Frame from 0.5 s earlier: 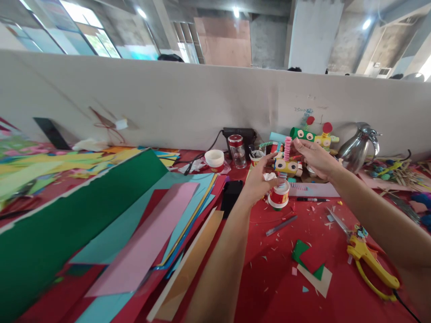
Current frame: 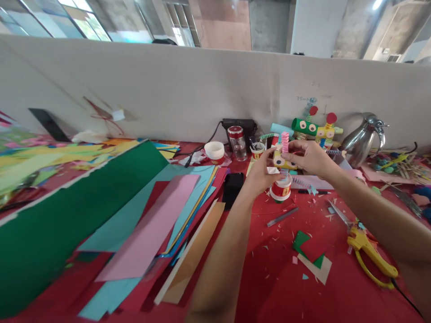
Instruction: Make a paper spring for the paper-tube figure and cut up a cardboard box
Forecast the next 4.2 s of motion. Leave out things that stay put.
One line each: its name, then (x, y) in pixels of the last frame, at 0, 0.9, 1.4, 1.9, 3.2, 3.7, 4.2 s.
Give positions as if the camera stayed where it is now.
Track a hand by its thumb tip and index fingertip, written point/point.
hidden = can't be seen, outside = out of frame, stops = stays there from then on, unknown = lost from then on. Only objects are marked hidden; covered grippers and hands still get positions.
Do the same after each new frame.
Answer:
yellow hot glue gun: (368, 247) (368, 247) (368, 247) (368, 247) hidden (363, 237) (376, 238)
left hand: (284, 176)/(277, 149) (287, 180)/(285, 152) (286, 176)/(280, 148) (285, 177)/(279, 146) (287, 165)/(281, 153) (291, 172)/(279, 153) (290, 167)/(282, 156)
right hand: (278, 157)/(282, 156) (280, 155)/(284, 155) (289, 138)/(292, 150) (292, 138)/(293, 149) unknown

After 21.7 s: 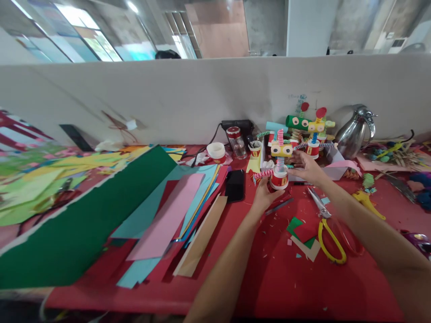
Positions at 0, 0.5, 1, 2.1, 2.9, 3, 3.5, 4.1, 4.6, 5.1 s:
small red paper piece: (304, 233) (304, 233) (306, 241) (305, 227) (283, 237) (292, 236) (308, 249) (307, 244) (305, 237) (290, 243)
right hand: (285, 172)/(289, 155) (306, 205)/(303, 198) (313, 286)/(306, 283) (340, 242)/(334, 233) (326, 239)/(324, 225) (315, 253)/(313, 238) (326, 271)/(328, 265) (328, 269)/(327, 265) (333, 247)/(327, 246) (333, 233)/(334, 218)

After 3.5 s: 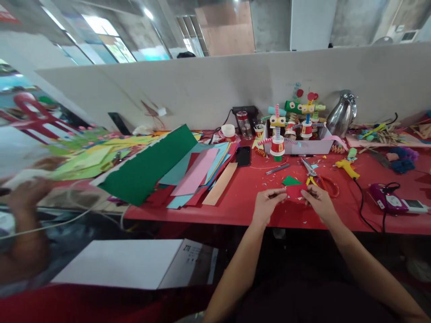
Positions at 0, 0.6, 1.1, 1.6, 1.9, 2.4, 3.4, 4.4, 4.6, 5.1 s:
scissors with yellow and red handles: (312, 173) (312, 173) (312, 173) (312, 173) (316, 172) (316, 195) hidden (311, 211) stops
small red paper piece: (294, 193) (295, 193) (293, 187) (282, 191) (275, 189) (277, 184) (296, 186) (294, 183) stops
left hand: (288, 195)/(285, 191) (283, 192)/(281, 182) (290, 187)/(288, 195) (283, 188)/(283, 189) (279, 186)/(277, 192) (278, 174)/(268, 180) (297, 189)/(289, 195) (295, 187)/(285, 193) (293, 186)/(284, 192) (287, 184)/(278, 189)
right hand: (301, 190)/(305, 196) (303, 192)/(305, 196) (310, 186)/(307, 189) (316, 188)/(319, 179) (319, 186)/(320, 175) (320, 212)/(304, 198) unknown

